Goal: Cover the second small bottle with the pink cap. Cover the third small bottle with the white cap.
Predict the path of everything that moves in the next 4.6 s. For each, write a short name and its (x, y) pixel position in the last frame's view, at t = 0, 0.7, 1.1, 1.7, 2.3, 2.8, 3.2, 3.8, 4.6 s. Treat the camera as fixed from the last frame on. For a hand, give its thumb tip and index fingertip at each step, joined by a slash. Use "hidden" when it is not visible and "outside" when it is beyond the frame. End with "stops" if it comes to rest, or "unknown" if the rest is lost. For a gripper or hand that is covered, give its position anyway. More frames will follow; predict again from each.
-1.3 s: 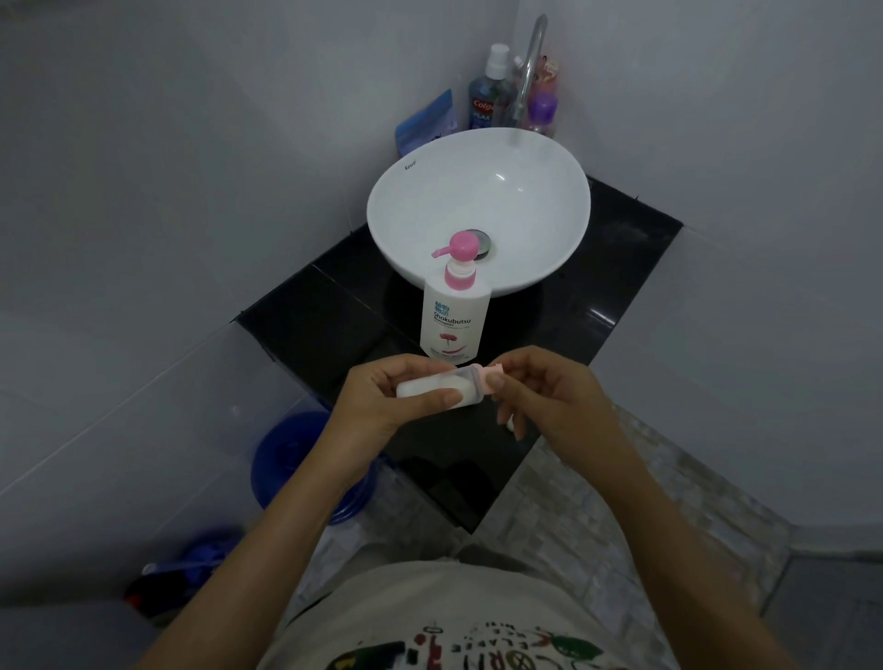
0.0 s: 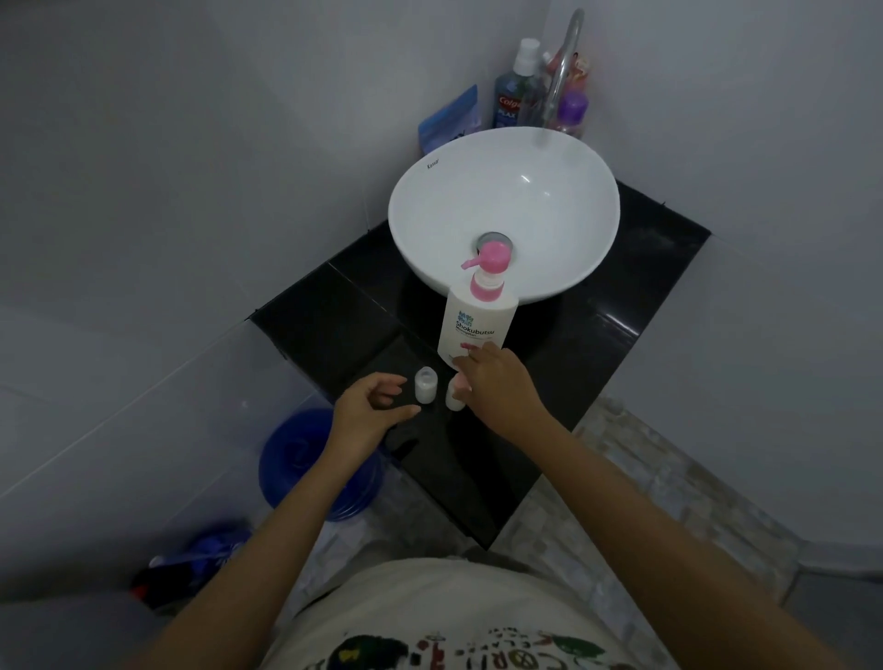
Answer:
small white travel bottle: (426, 385) (418, 384) (412, 384) (466, 403) (474, 400) (474, 401) (469, 398) (463, 398) (462, 389)
small white cap: hidden (535, 436) (531, 429) (527, 383) (535, 392) (531, 393) (526, 388) (519, 386) (512, 372)
left hand: (417, 410)/(407, 382) (422, 396)/(418, 369) (413, 392)/(408, 364) (469, 404)/(479, 378) (479, 404)/(488, 378) (478, 405)/(487, 380) (475, 403)/(484, 378) (469, 403)/(478, 378) (466, 397)/(468, 372)
right hand: (459, 386)/(457, 357) (523, 441)/(535, 425) (527, 421)/(530, 418) (534, 396)/(524, 363) (529, 403)/(531, 379) (533, 370)/(530, 398) (528, 387)/(524, 377) (518, 389)/(513, 382) (512, 375)/(507, 360)

